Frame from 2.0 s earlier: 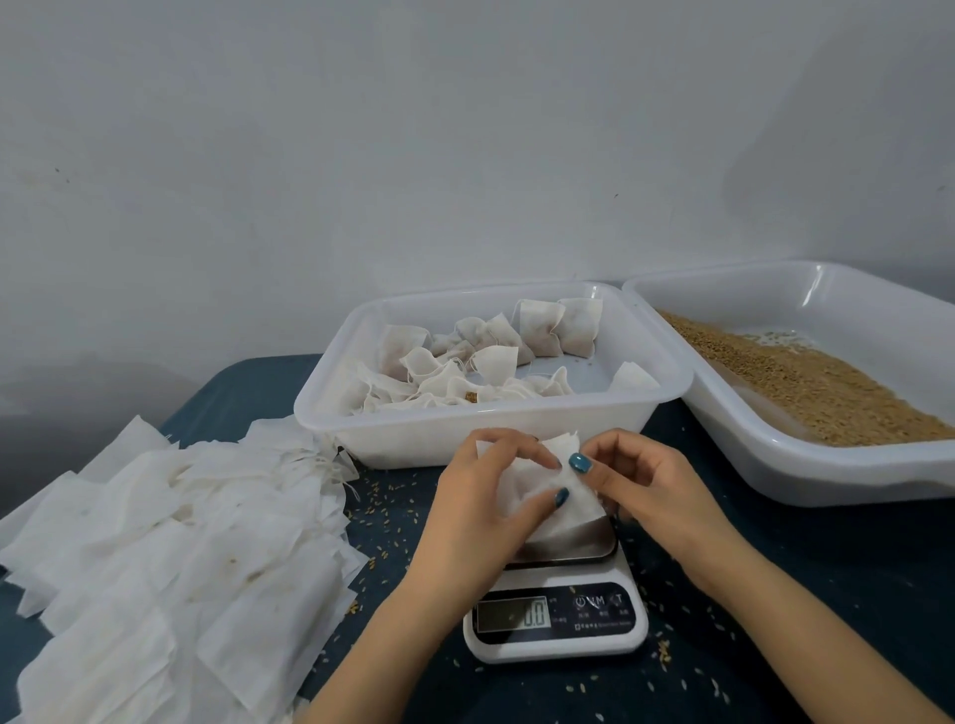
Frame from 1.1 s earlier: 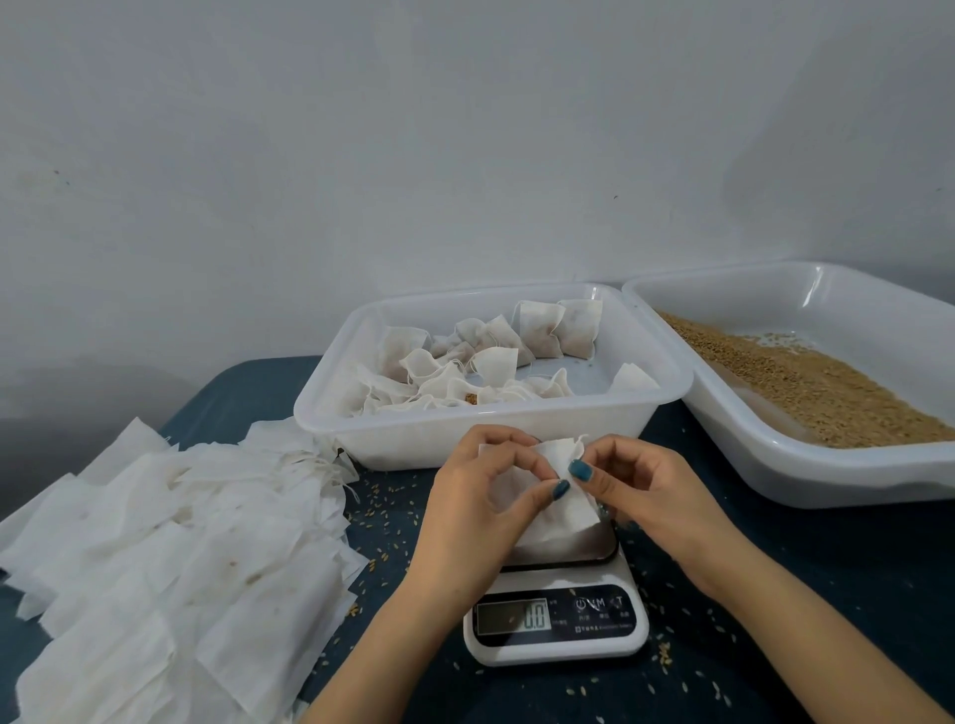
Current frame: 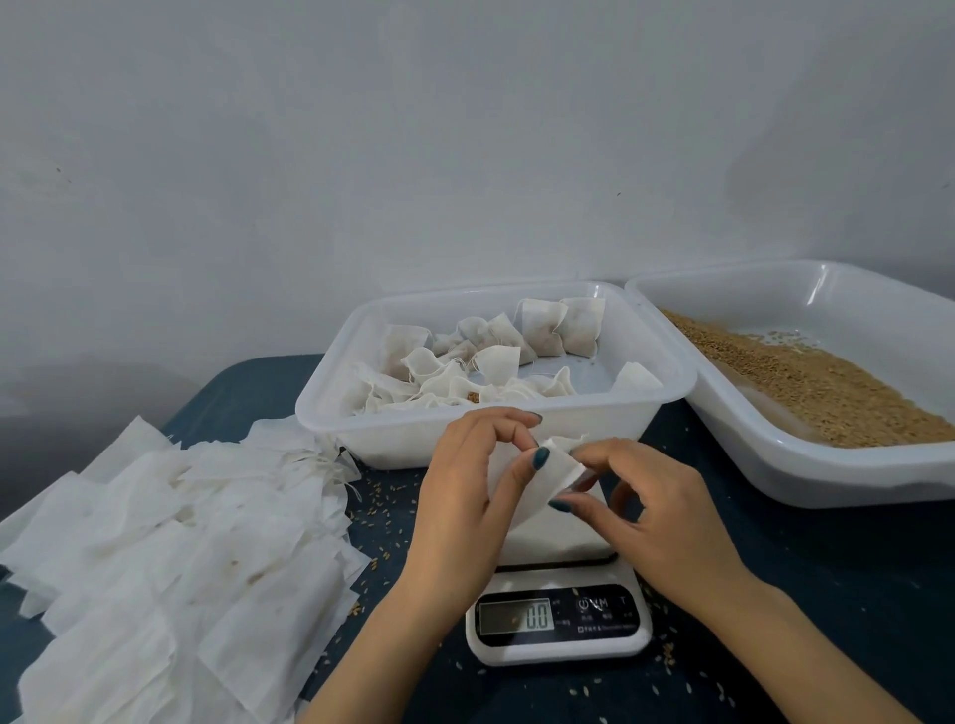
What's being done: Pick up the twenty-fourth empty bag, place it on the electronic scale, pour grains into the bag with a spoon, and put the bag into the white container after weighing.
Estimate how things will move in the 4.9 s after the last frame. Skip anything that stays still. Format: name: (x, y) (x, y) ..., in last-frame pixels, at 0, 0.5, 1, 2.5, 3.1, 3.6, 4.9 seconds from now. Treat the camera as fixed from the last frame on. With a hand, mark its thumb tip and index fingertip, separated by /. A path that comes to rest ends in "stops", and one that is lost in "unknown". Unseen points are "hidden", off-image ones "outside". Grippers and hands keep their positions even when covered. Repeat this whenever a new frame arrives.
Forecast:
white drawstring filter bag: (537, 481) (551, 495) (536, 485) (519, 462) (525, 467) (505, 452) (481, 446)
clear plastic scoop: (768, 408) (768, 408) (768, 408) (752, 380) (738, 371) (736, 351) (576, 393)
left hand: (543, 444)/(541, 451) (593, 549)/(567, 433) (551, 514)/(532, 478) (537, 490)/(512, 466) (543, 492)/(517, 467) (527, 471)/(503, 448) (497, 467)/(482, 446)
right hand: (554, 498)/(559, 456) (560, 502)/(556, 488) (568, 490)/(563, 488) (775, 387)/(804, 390) (743, 377)/(773, 408) (770, 355)/(799, 388) (657, 357)/(630, 340)

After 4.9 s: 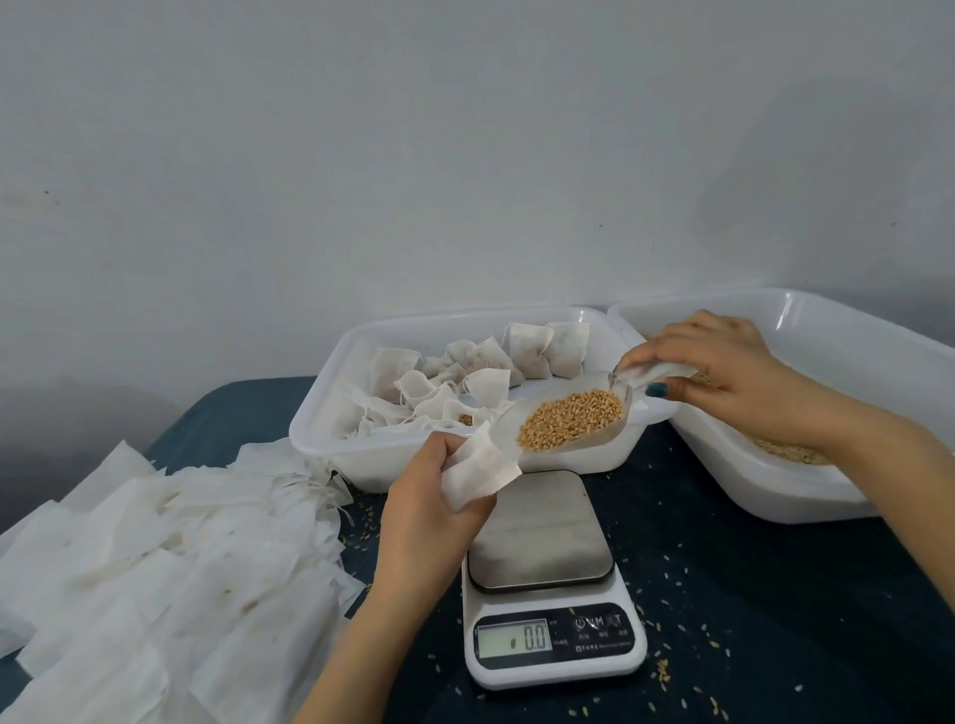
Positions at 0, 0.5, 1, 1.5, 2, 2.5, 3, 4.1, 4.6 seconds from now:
white drawstring filter bag: (477, 469) (500, 491) (509, 498) (514, 496) (511, 494) (507, 490) (494, 491) (419, 494) (452, 497)
clear plastic scoop: (571, 417) (564, 430) (569, 430) (569, 420) (570, 418) (564, 420) (554, 422) (654, 350) (724, 415)
left hand: (493, 489)/(480, 468) (536, 509)/(505, 469) (541, 514)/(517, 474) (539, 507)/(520, 485) (538, 501)/(522, 479) (536, 500)/(519, 466) (518, 494)/(512, 469) (426, 424)/(459, 447) (445, 435)/(483, 427)
right hand: (644, 382)/(619, 366) (637, 376)/(600, 356) (642, 373)/(604, 353) (648, 362)/(604, 347) (655, 361)/(613, 341) (645, 363)/(613, 349) (638, 364)/(604, 350) (713, 374)/(697, 356) (734, 418)/(770, 449)

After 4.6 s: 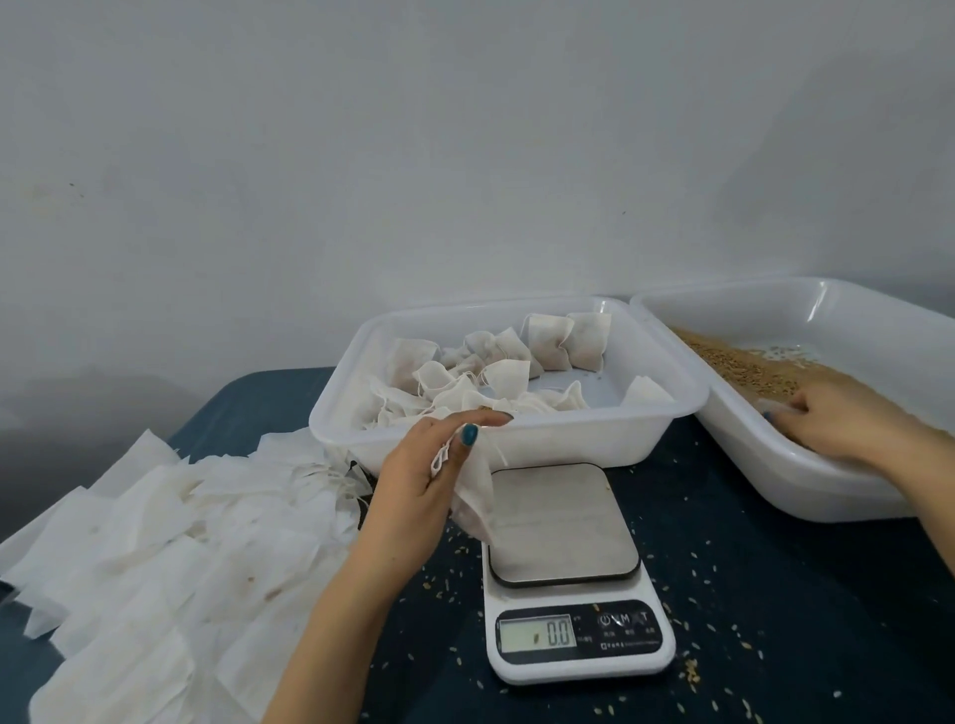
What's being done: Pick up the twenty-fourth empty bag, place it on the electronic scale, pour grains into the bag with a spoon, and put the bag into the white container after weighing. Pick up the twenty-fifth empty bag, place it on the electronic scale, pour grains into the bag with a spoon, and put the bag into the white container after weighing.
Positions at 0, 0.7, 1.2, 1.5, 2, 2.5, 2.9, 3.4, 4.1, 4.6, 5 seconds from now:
white drawstring filter bag: (475, 490) (550, 492) (557, 509) (550, 515) (545, 515) (554, 510) (548, 399) (494, 397) (490, 378) stops
clear plastic scoop: (755, 409) (794, 429) stops
left hand: (467, 426)/(505, 419) (529, 443)/(564, 433) (536, 474)/(550, 453) (507, 462)/(525, 447) (501, 454)/(506, 450) (529, 474)/(533, 460) (503, 375)/(551, 371) (495, 374)/(486, 409) (444, 485)/(413, 509) (271, 492)/(283, 483) (300, 486)/(287, 471)
right hand: (766, 412)/(805, 444) (575, 461)/(575, 461) (599, 474)/(598, 478) (601, 477)/(597, 483) (609, 473)/(604, 477) (612, 473)/(609, 477) (612, 476)/(607, 478) stops

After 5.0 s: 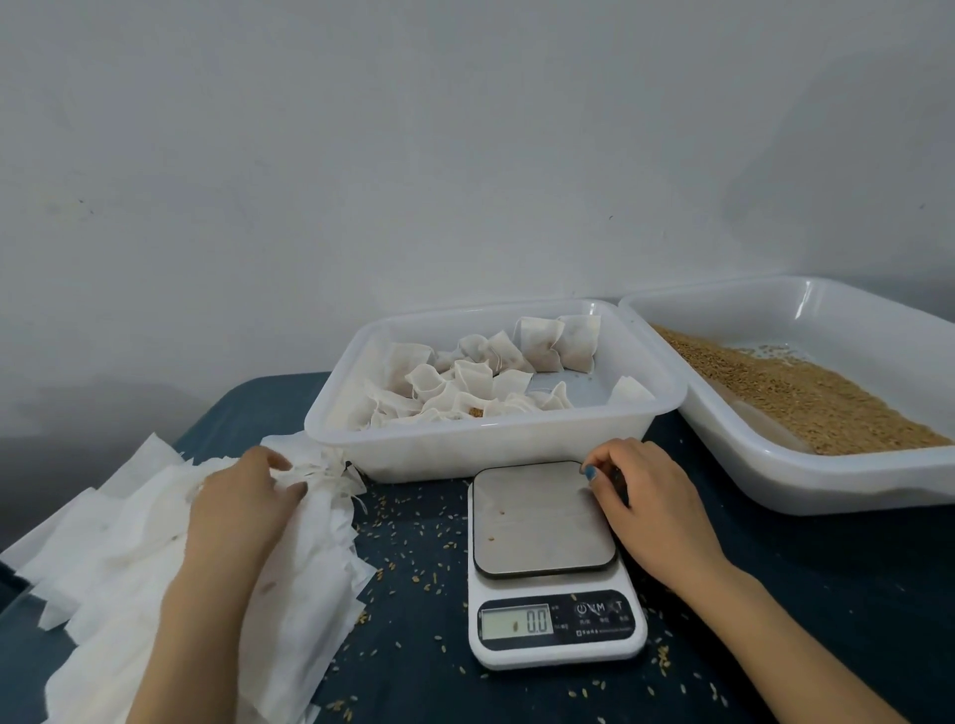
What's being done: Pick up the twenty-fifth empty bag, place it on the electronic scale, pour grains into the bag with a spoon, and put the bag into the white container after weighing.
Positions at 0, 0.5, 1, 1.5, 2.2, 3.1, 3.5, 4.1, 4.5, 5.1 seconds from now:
white drawstring filter bag: (286, 484) (353, 459) (455, 467) (548, 482) (528, 469) (524, 476) (524, 473) (541, 475) (541, 494) (526, 488)
left hand: (295, 484)/(284, 470) (321, 406)/(325, 418) (419, 444)/(421, 441) (508, 475)/(534, 469) (519, 472)/(520, 456) (535, 483)/(533, 478) (506, 460)/(507, 454) (500, 454)/(507, 445) (575, 526)/(537, 431) (527, 521)/(519, 465)
right hand: (593, 477)/(587, 477) (592, 475)/(587, 475) (566, 474)/(560, 475) (560, 466)/(588, 496) (568, 460)/(557, 456) (565, 481)/(552, 477) (575, 474)/(545, 466) (587, 448)/(577, 465) (555, 491)/(539, 460) (594, 491)/(547, 469)

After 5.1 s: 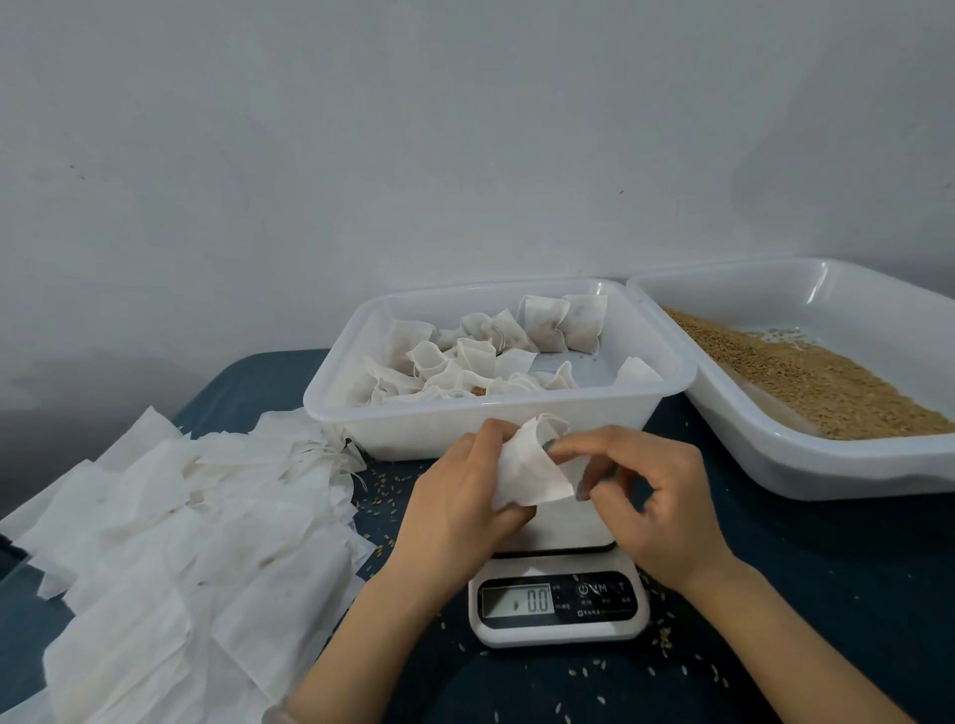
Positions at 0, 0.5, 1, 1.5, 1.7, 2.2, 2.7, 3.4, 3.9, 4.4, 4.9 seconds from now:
white drawstring filter bag: (530, 467) (517, 453) (524, 456) (521, 459) (522, 459) (528, 460) (507, 449) (494, 445) (474, 441) (497, 463) (497, 464)
clear plastic scoop: (774, 406) (774, 406) (774, 406) (754, 387) (750, 366) (744, 371) (738, 359) (645, 308) (571, 400) (561, 406) (550, 397)
left hand: (530, 501)/(522, 444) (524, 481)/(511, 446) (529, 487)/(516, 448) (528, 488)/(516, 443) (528, 490)/(516, 444) (533, 491)/(524, 444) (526, 470)/(512, 441) (508, 463)/(499, 441) (481, 469)/(484, 435) (525, 484)/(505, 443) (529, 476)/(508, 456)
right hand: (600, 472)/(552, 448) (612, 469)/(588, 480) (742, 373)/(734, 340) (742, 384)/(793, 409) (785, 388)/(799, 399) (777, 383)/(763, 379) (761, 359)/(796, 393) (707, 334)/(692, 323) (643, 390)/(615, 361) (635, 362)/(603, 337) (623, 346)/(587, 323)

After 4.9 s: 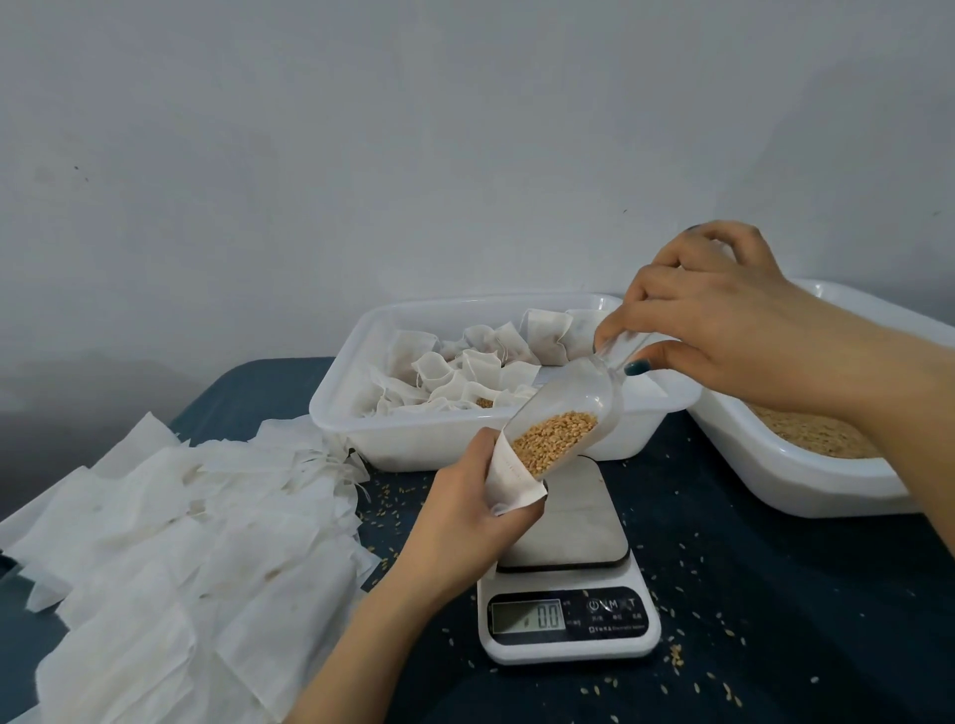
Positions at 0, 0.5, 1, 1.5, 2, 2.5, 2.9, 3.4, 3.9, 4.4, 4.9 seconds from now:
white drawstring filter bag: (510, 478) (497, 468) (478, 464) (472, 468) (533, 466) (530, 486) (525, 496) (525, 496) (524, 500) (418, 488) (412, 356)
clear plastic scoop: (571, 412) (561, 405) (567, 399) (708, 301) (745, 401) (776, 424) stops
left hand: (541, 491)/(520, 470) (532, 474)/(522, 446) (500, 443)/(506, 457) (468, 416)/(499, 416) (508, 433)/(539, 437) (504, 450)/(513, 451) (479, 443)/(493, 437) (469, 442)/(478, 442) (493, 480)/(462, 509) (433, 458)/(428, 461) (380, 322)/(410, 299)
right hand: (636, 362)/(602, 339) (643, 356)/(612, 328) (656, 402)/(627, 382) (744, 336)/(743, 355) (765, 380)/(776, 398) (580, 460)/(596, 475) (612, 462)/(627, 480) (613, 466)/(629, 485) (614, 465)/(630, 485) (614, 464)/(630, 483) (613, 466)/(623, 481)

